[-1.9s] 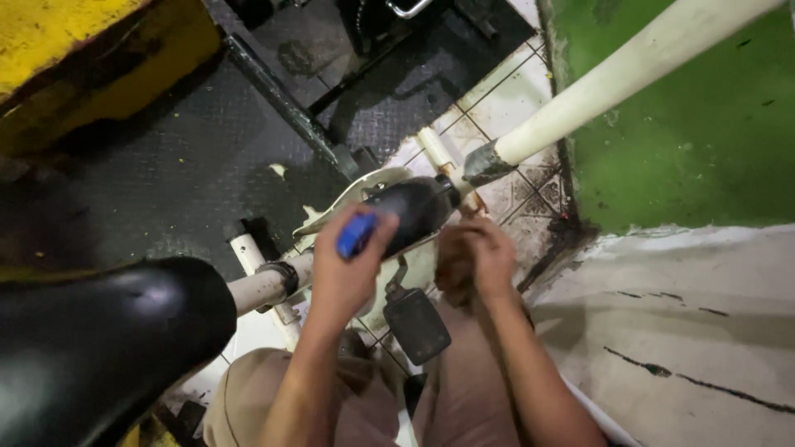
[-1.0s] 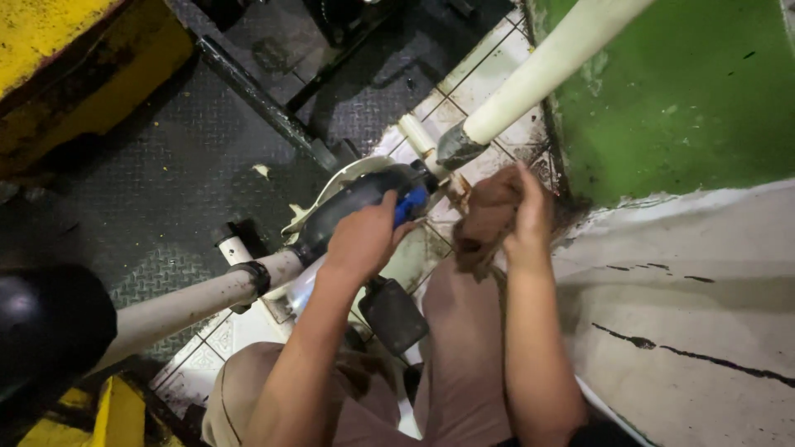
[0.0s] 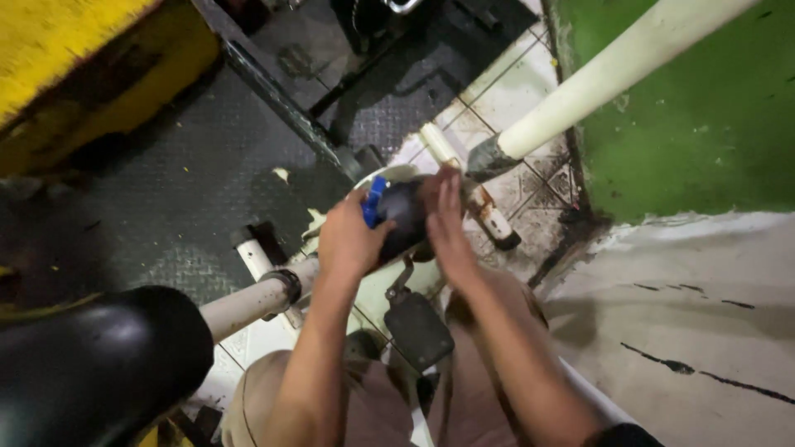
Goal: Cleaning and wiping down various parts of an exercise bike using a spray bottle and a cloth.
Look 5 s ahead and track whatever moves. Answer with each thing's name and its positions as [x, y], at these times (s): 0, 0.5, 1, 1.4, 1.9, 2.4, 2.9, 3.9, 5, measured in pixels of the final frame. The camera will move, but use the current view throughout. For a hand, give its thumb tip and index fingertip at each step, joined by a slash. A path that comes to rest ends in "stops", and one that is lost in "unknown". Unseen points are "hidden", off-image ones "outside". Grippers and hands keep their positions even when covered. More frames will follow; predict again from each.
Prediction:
spray bottle with blue trigger: [370, 214] [373, 211] [375, 207] [378, 207] [337, 231] [317, 226] [323, 227] stops
brown cloth: [435, 199] [443, 188] [441, 208] [443, 204] [432, 185] [432, 202] [446, 197] [426, 193] [515, 151]
left hand: [392, 224]/[365, 195] [392, 224]/[372, 192] [392, 222]/[372, 192] [391, 223]/[374, 188] [358, 195]/[338, 181] [326, 176]/[315, 177] [335, 180]/[324, 169] [334, 182]/[330, 178] [344, 183]/[341, 184]
right hand: [427, 225]/[444, 187] [439, 213]/[443, 182] [442, 238]/[451, 214] [432, 234]/[443, 201] [367, 200]/[368, 199] [391, 181]/[386, 180] [387, 165]/[396, 173] [353, 217]/[360, 211] [576, 127]/[564, 108]

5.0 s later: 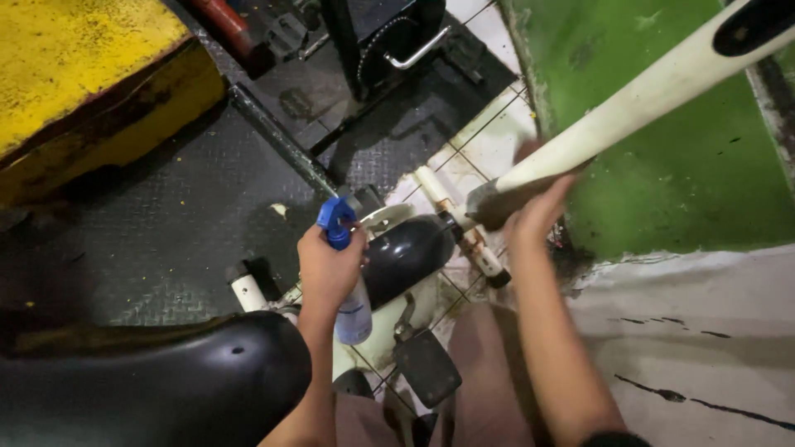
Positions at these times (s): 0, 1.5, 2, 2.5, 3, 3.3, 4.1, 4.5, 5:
brown cloth: [515, 201] [428, 187] [376, 218] [375, 194] [402, 163] [378, 163] [421, 163] [448, 199] [457, 216]
right hand: [572, 182]/[559, 165] [363, 196]/[373, 185] [344, 215]/[344, 209] [356, 178]/[365, 172] [395, 135]/[404, 136] [362, 129]/[370, 125] [386, 141]/[380, 112] [422, 181]/[414, 174] [440, 198]/[423, 189]

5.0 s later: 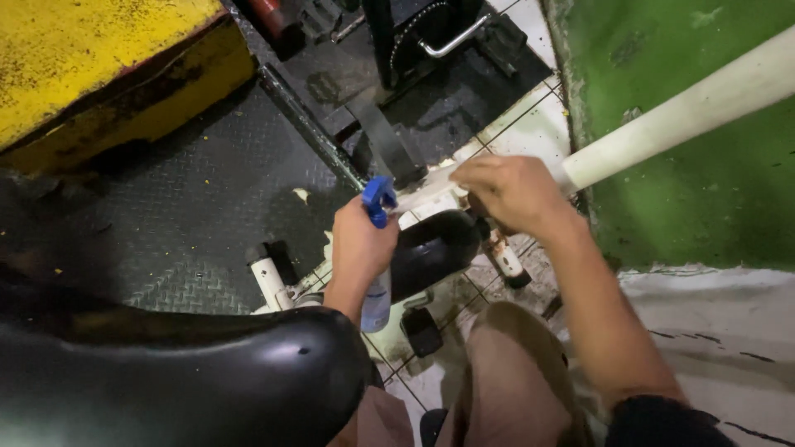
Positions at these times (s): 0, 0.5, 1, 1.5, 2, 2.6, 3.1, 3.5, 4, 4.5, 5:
spray bottle with blue trigger: [376, 255] [376, 262] [373, 270] [385, 260] [380, 273] [393, 245] [392, 229] [385, 222] [379, 217] [386, 234] [387, 268]
brown cloth: [487, 209] [469, 216] [454, 217] [473, 231] [468, 224] [478, 222] [476, 199] [375, 160] [435, 189] [361, 167] [373, 154]
black bike pedal with strap: [391, 147] [391, 147] [391, 147] [391, 147] [391, 147] [391, 147] [391, 147] [393, 171] [396, 157] [381, 166] [383, 168]
left hand: [391, 217]/[384, 204] [387, 222]/[375, 219] [385, 235]/[373, 230] [394, 241]/[382, 234] [392, 242]/[381, 237] [402, 242]/[388, 238] [404, 233]/[387, 232] [399, 220]/[383, 219] [396, 213]/[381, 211] [401, 207]/[383, 190] [408, 207]/[382, 191]
right hand: [470, 190]/[453, 179] [453, 205]/[442, 194] [433, 213]/[421, 207] [433, 216]/[429, 206] [424, 212]/[424, 206] [420, 215]/[431, 210] [463, 157]/[465, 155] [366, 165]/[370, 126] [426, 175]/[417, 154] [376, 168]/[368, 146] [382, 131]/[387, 136]

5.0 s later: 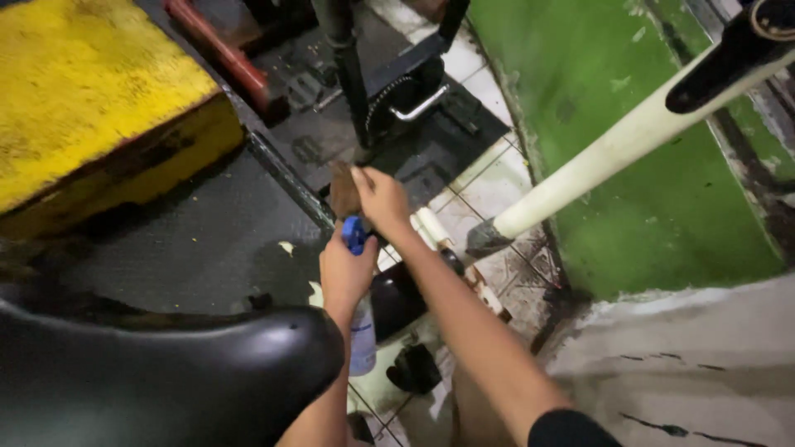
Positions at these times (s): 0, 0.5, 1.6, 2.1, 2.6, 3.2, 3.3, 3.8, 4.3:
spray bottle with blue trigger: [359, 296] [358, 291] [349, 288] [338, 242] [339, 239] [338, 238] [337, 239] [346, 240] [353, 242]
brown cloth: [345, 192] [429, 230] [393, 233] [399, 208] [392, 211] [384, 220] [384, 218] [382, 195] [394, 199]
left hand: [377, 238]/[353, 225] [362, 233]/[334, 218] [350, 224]/[332, 221] [351, 225]/[333, 222] [353, 224]/[330, 218] [354, 224]/[329, 216] [355, 224]/[329, 215] [362, 232]/[334, 210] [375, 234]/[341, 204]
right hand: [352, 172]/[358, 177] [416, 190]/[410, 183] [396, 188]/[382, 198] [368, 175]/[360, 158] [379, 170]/[362, 160] [343, 181]/[341, 180] [341, 184]/[336, 177] [354, 187]/[325, 191] [356, 188]/[345, 184]

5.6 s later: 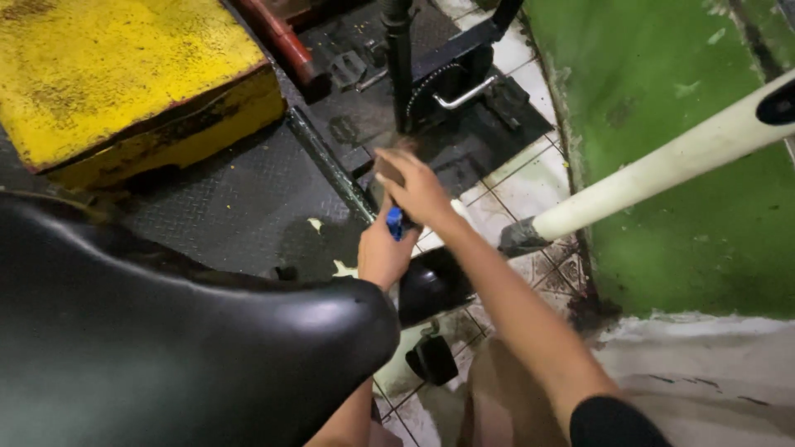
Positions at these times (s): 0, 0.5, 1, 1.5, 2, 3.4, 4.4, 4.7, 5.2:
spray bottle with blue trigger: [394, 242] [393, 288] [388, 290] [387, 289] [385, 289] [396, 266] hidden hidden hidden
brown cloth: [395, 159] [390, 145] [400, 190] [408, 203] [448, 236] [458, 223] outside hidden hidden
black bike pedal with strap: [391, 189] [390, 193] [401, 186] [400, 197] [443, 167] stops
left hand: [420, 228]/[391, 192] [409, 233]/[377, 201] [411, 240]/[381, 207] [402, 241]/[384, 201] [393, 237]/[379, 196] [421, 245]/[416, 254] unknown
right hand: [381, 183]/[379, 152] [367, 174]/[366, 168] [405, 227]/[396, 218] [405, 219]/[410, 221] [444, 245]/[443, 229] [435, 271]/[440, 242] outside unknown

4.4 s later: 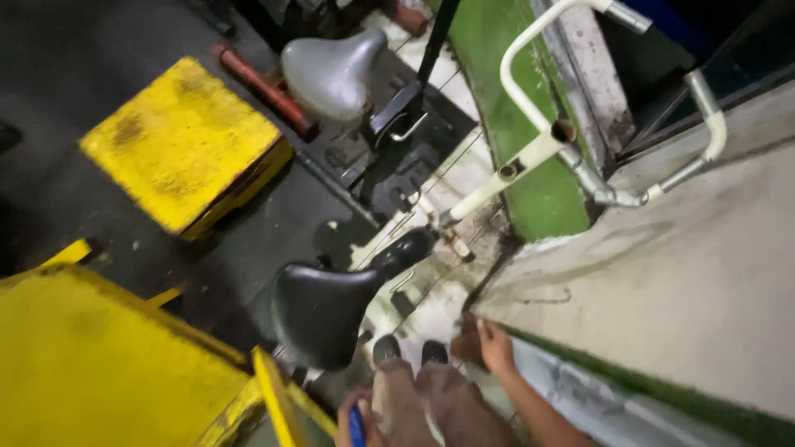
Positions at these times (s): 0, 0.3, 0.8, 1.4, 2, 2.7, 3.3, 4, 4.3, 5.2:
spray bottle with blue trigger: [357, 377] outside [289, 428] [300, 285] [359, 247] [366, 260] [375, 242] [426, 232] [431, 238] [413, 232]
brown cloth: [470, 341] [460, 302] [366, 321] [382, 289] [439, 279] [456, 312] [441, 313] [491, 294] [495, 299] [504, 293]
white exercise bike with black saddle: [404, 252] [404, 252] [404, 252] [404, 252] [404, 252] [457, 208] [450, 196] [492, 185] [498, 190] [495, 184]
black bike pedal with strap: [401, 199] [401, 199] [401, 199] [401, 199] [401, 199] [401, 199] [428, 180] [452, 169] stops
right hand: [479, 323]/[482, 322] [472, 330]/[468, 316] [381, 393]/[369, 353] [401, 330]/[396, 297] [411, 306]/[436, 290] [461, 311]/[461, 321] [431, 301]/[442, 319] [484, 284]/[493, 297] [486, 292]/[493, 302] [501, 285]/[511, 296]

